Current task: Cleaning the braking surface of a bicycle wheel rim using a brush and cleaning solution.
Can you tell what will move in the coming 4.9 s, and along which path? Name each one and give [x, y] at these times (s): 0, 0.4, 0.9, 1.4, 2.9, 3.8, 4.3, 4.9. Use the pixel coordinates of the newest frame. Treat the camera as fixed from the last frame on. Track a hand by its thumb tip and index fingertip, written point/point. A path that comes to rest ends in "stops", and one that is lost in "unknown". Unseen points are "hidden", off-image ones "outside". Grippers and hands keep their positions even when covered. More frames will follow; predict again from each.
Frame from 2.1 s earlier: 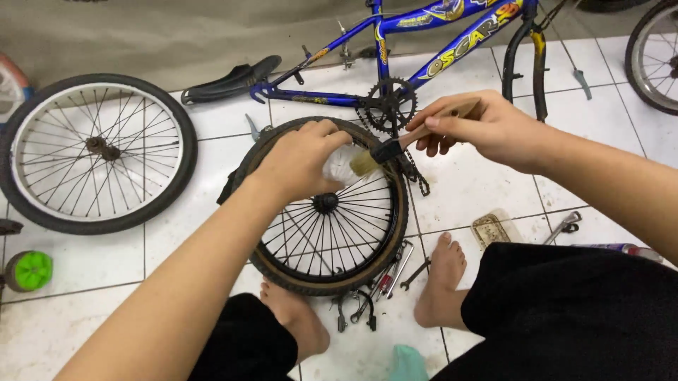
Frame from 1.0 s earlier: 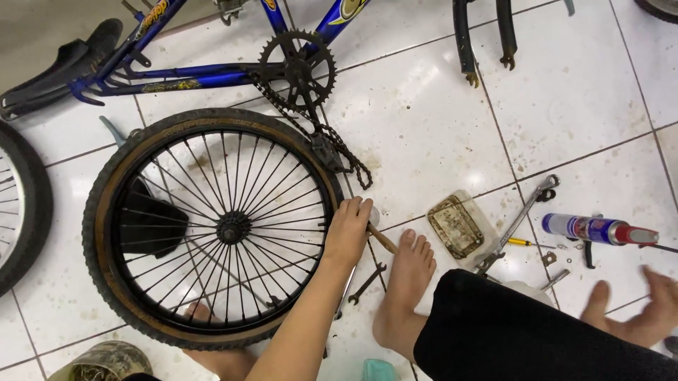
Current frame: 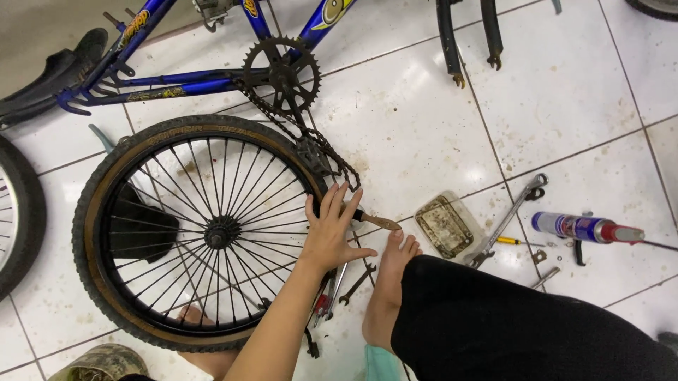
cut-open white plastic jerrycan: [503, 341] [502, 362] [546, 379] [526, 372] [603, 357] [488, 271] stops
clear plastic bottle of red liquid: hidden outside outside outside outside [504, 330] [356, 195] [288, 218]
white bottle cap: hidden outside outside outside outside [571, 347] [399, 207] [258, 219]
left hand: [376, 255]/[360, 191] [400, 250]/[388, 260] [421, 262]/[422, 249] [453, 314]/[454, 284] [498, 313]/[497, 270] [456, 291]/[463, 274] [384, 241]/[372, 204] [325, 273]/[295, 230]
right hand: [624, 350]/[628, 342] [526, 297]/[512, 286] [529, 362]/[530, 337] outside outside [520, 367]/[567, 349] [384, 293]/[372, 201] [243, 232]/[253, 214]

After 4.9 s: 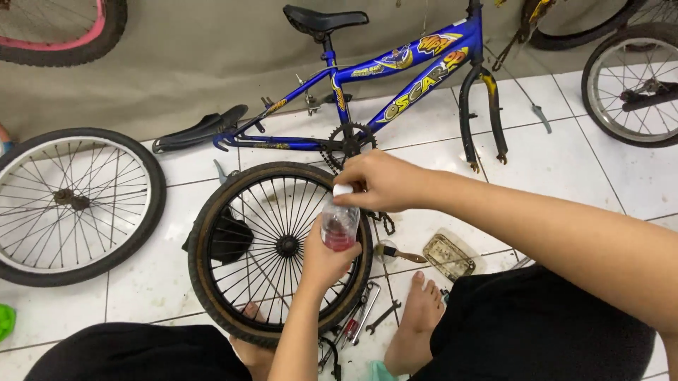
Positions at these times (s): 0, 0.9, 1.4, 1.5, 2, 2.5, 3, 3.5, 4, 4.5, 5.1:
wooden-handled paintbrush: [400, 254] [400, 254] [400, 254] [395, 250] [407, 263] [447, 252] [440, 253] stops
clear plastic bottle of red liquid: [340, 222] [386, 288] [389, 291] [388, 290] [383, 288] [383, 291] [388, 291] [426, 286] [418, 280] [415, 276] [414, 276]
white bottle cap: [342, 192] [418, 218] [401, 230] stops
left hand: [365, 250]/[348, 223] [400, 294]/[388, 267] [402, 291]/[389, 268] [401, 289]/[388, 267] [398, 288]/[385, 267] [397, 292]/[384, 269] [403, 291]/[390, 272] [397, 289]/[388, 237] [394, 267]/[394, 240] stops
right hand: [333, 198]/[336, 193] [409, 225]/[409, 214] [399, 239]/[403, 243] [390, 250]/[400, 246] [417, 267]/[408, 263] [448, 256]/[448, 255] [409, 288]/[403, 259] [415, 293]/[419, 261] [409, 287]/[417, 259] [404, 284]/[416, 261] [403, 285]/[415, 262]

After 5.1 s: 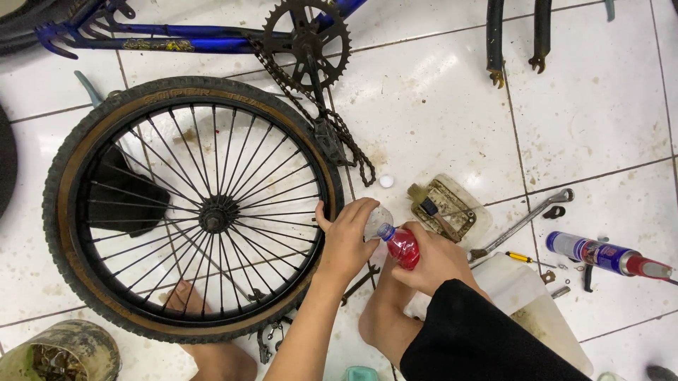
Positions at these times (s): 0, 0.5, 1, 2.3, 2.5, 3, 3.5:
clear plastic bottle of red liquid: [400, 244] [399, 244] [402, 245] [352, 211] [323, 208] [339, 213] [344, 233]
white bottle cap: [387, 181] [387, 181] [387, 181] [387, 181] [386, 181] [391, 172] [379, 223]
left hand: [373, 241]/[376, 204] [372, 239]/[376, 203] [374, 241]/[375, 204] [387, 233]/[362, 195] [355, 230]/[330, 198] [345, 239]/[331, 200] [336, 252]/[328, 215]
right hand: [388, 269]/[404, 231] [387, 271]/[403, 233] [391, 272]/[403, 232] [383, 172]/[384, 151] [388, 199]/[383, 173] [391, 182]/[389, 157] [383, 236]/[376, 213]

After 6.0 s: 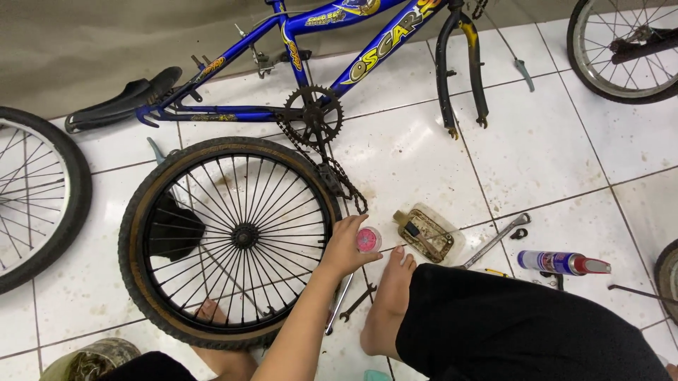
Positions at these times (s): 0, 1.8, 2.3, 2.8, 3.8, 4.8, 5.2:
wooden-handled paintbrush: [420, 236] [408, 236] [406, 254] [389, 223] [392, 204] [331, 248] [312, 259]
small clear plastic cup: [367, 240] [350, 240] [350, 240] [350, 240] [395, 232] [298, 251] [303, 255]
right hand: [641, 344]/[640, 335] [410, 242]/[410, 234] [406, 258]/[407, 249] [377, 234]/[382, 229] [406, 210]/[413, 210] [368, 242]/[347, 233] [352, 258]/[334, 250]

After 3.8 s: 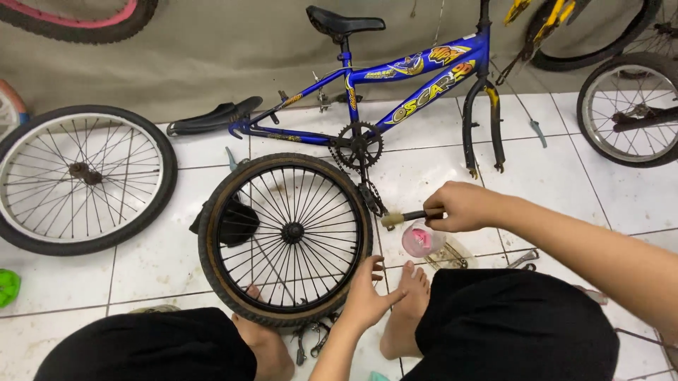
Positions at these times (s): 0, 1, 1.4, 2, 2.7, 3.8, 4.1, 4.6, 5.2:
wooden-handled paintbrush: [424, 214] [394, 219] [382, 223] [383, 232] [383, 231] [404, 205] [409, 207] [408, 210] [431, 208]
small clear plastic cup: [422, 239] [351, 239] [356, 241] [365, 243] [365, 244] [358, 237] [357, 236] [372, 245] [391, 255]
left hand: [404, 291]/[379, 257] [367, 247]/[349, 219] [371, 242]/[354, 216] [376, 248]/[362, 219] [375, 249]/[363, 220] [378, 251]/[352, 216] [381, 250]/[352, 216] [388, 262]/[366, 229] [396, 264]/[390, 242]
right hand: [433, 222]/[438, 223] [413, 223]/[397, 219] [402, 233]/[390, 227] [402, 243]/[396, 239] [403, 246]/[402, 240] [418, 208]/[408, 205] [423, 204]/[413, 206] [419, 205]/[408, 208] [437, 206]/[429, 206]

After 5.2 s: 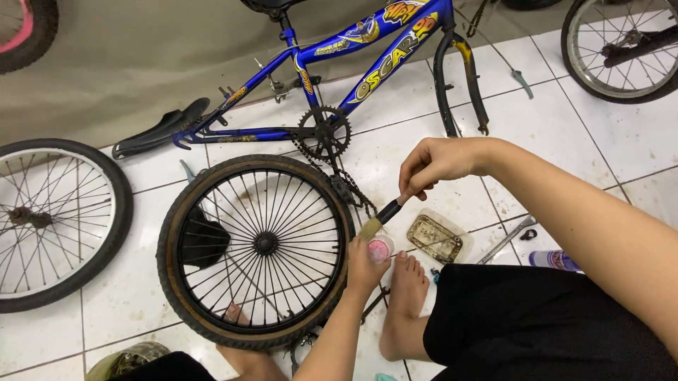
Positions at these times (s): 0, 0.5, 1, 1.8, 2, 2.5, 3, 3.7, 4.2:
wooden-handled paintbrush: [398, 203] [405, 196] [387, 188] [334, 251] [302, 233] [312, 199] [293, 229] [283, 230] [247, 244]
black-rimmed bicycle wheel with brown sidewall: [265, 243] [265, 243] [266, 243] [232, 273] [231, 266] [226, 262] [233, 259] stops
left hand: [384, 259]/[373, 236] [393, 257]/[377, 227] [282, 243]/[270, 251] [171, 283]/[168, 256] [154, 289]/[151, 258] [154, 294]/[150, 263] [159, 288]/[152, 258] [154, 294]/[148, 261] [151, 296]/[146, 259]
right hand: [407, 198]/[399, 197] [415, 189]/[406, 192] [401, 187]/[393, 186] [341, 254]/[339, 248] [308, 234]/[307, 225] [322, 202]/[324, 197] [298, 216]/[298, 221] [289, 217]/[290, 221] [240, 240]/[245, 237]

